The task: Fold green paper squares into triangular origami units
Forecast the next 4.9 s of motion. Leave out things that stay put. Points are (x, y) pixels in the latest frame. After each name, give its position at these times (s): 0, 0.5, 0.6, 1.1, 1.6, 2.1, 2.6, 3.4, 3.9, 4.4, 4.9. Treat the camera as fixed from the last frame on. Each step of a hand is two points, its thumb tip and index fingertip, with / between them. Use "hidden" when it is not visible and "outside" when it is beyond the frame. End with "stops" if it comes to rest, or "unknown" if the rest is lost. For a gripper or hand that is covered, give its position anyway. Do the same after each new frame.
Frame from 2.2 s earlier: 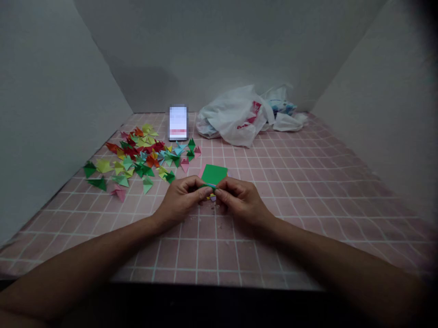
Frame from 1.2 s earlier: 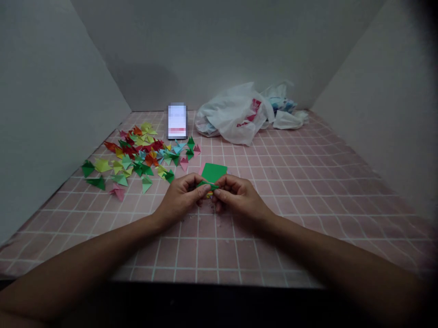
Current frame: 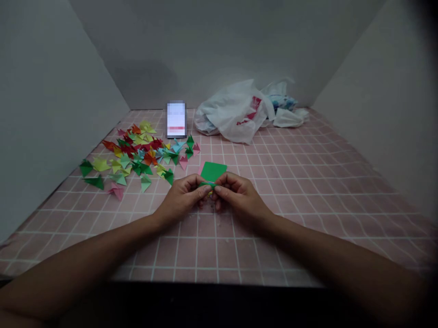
folded green origami paper: (210, 184) (210, 188) (210, 189) (210, 192) (211, 187) (211, 187) (212, 190) (211, 183) (210, 185) (208, 195) (210, 185)
right hand: (212, 188)/(217, 191) (212, 191)/(217, 194) (211, 191)/(215, 193) (212, 192)/(216, 198) (212, 188)/(219, 196) (212, 189)/(219, 198) (214, 185)/(221, 194) (210, 187)/(220, 196) (212, 189)/(220, 198) (211, 193)/(217, 200) (213, 188)/(218, 194)

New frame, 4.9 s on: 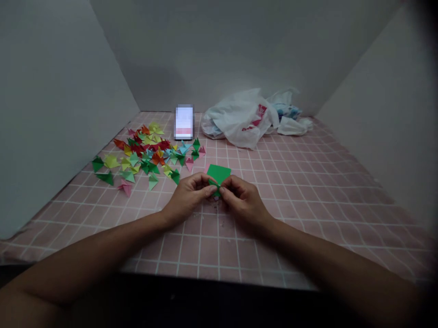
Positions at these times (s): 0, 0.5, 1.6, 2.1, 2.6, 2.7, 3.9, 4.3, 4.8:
folded green origami paper: (215, 187) (214, 184) (216, 187) (216, 189) (212, 197) (212, 197) (215, 192) (217, 190) (217, 188)
left hand: (218, 188)/(215, 187) (218, 191)/(214, 179) (218, 192)/(216, 185) (217, 190)/(215, 189) (216, 186)/(211, 194) (217, 186)/(212, 194) (219, 190)/(212, 197) stops
right hand: (218, 190)/(223, 195) (218, 191)/(222, 189) (218, 188)/(224, 188) (217, 190)/(222, 192) (214, 197)/(221, 204) (214, 195)/(222, 203) (216, 190)/(225, 200) (219, 189)/(225, 203) (217, 188)/(227, 198)

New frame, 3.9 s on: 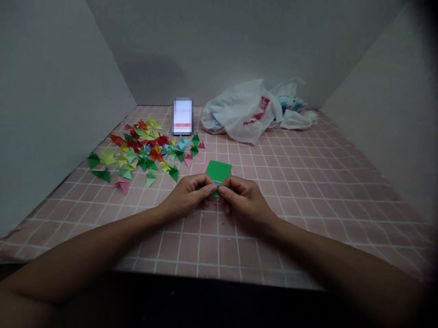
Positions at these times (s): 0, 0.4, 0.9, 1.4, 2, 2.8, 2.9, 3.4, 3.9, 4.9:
folded green origami paper: (215, 190) (218, 187) (217, 185) (218, 171) (219, 179) (213, 162) (212, 164) (213, 167) (212, 164) (211, 153)
left hand: (219, 187)/(212, 194) (221, 190)/(212, 196) (222, 191)/(213, 198) (222, 179)/(213, 178) (228, 168)/(215, 176) (219, 148)/(212, 158) (216, 151)/(210, 162) (214, 157)/(208, 168) (214, 157)/(208, 168) (214, 156)/(211, 156)
right hand: (216, 187)/(225, 198) (219, 186)/(225, 200) (217, 185)/(228, 196) (225, 165)/(222, 180) (218, 172)/(223, 183) (216, 160)/(220, 170) (214, 163)/(215, 172) (212, 165)/(218, 176) (213, 165)/(216, 175) (223, 157)/(221, 158)

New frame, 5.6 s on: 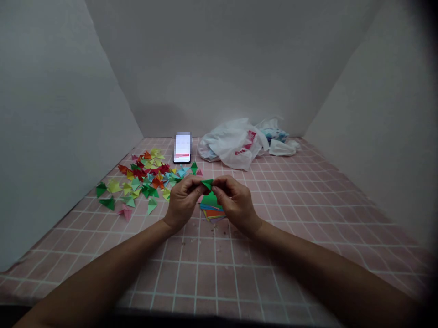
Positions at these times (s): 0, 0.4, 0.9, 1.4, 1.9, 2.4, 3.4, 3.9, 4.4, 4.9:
right hand: (213, 188)/(212, 189) (214, 187)/(212, 186) (212, 185)/(214, 188) (214, 186)/(210, 186) (210, 192)/(209, 196) (212, 190)/(211, 194) (216, 184)/(223, 185) (221, 191)/(219, 184) (215, 191)/(220, 193) (210, 193)/(217, 198)

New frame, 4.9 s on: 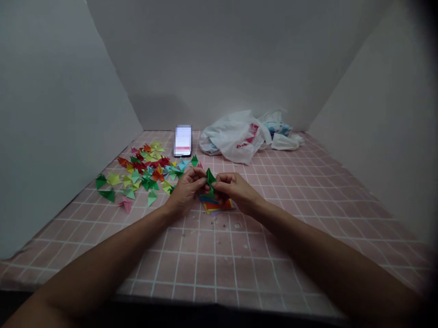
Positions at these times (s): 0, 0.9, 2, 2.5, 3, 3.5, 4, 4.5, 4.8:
folded green origami paper: (210, 180) (211, 182) (213, 186) stops
left hand: (212, 178)/(205, 175) (210, 181)/(205, 177) (214, 185)/(207, 180) (215, 180)/(208, 183) stops
right hand: (211, 186)/(218, 191) (212, 179)/(219, 188) (214, 182)/(215, 184) (212, 181)/(216, 185) (213, 181)/(217, 186) (213, 180)/(217, 185) (215, 180)/(218, 184) (215, 183)/(216, 181) (215, 181)/(215, 180)

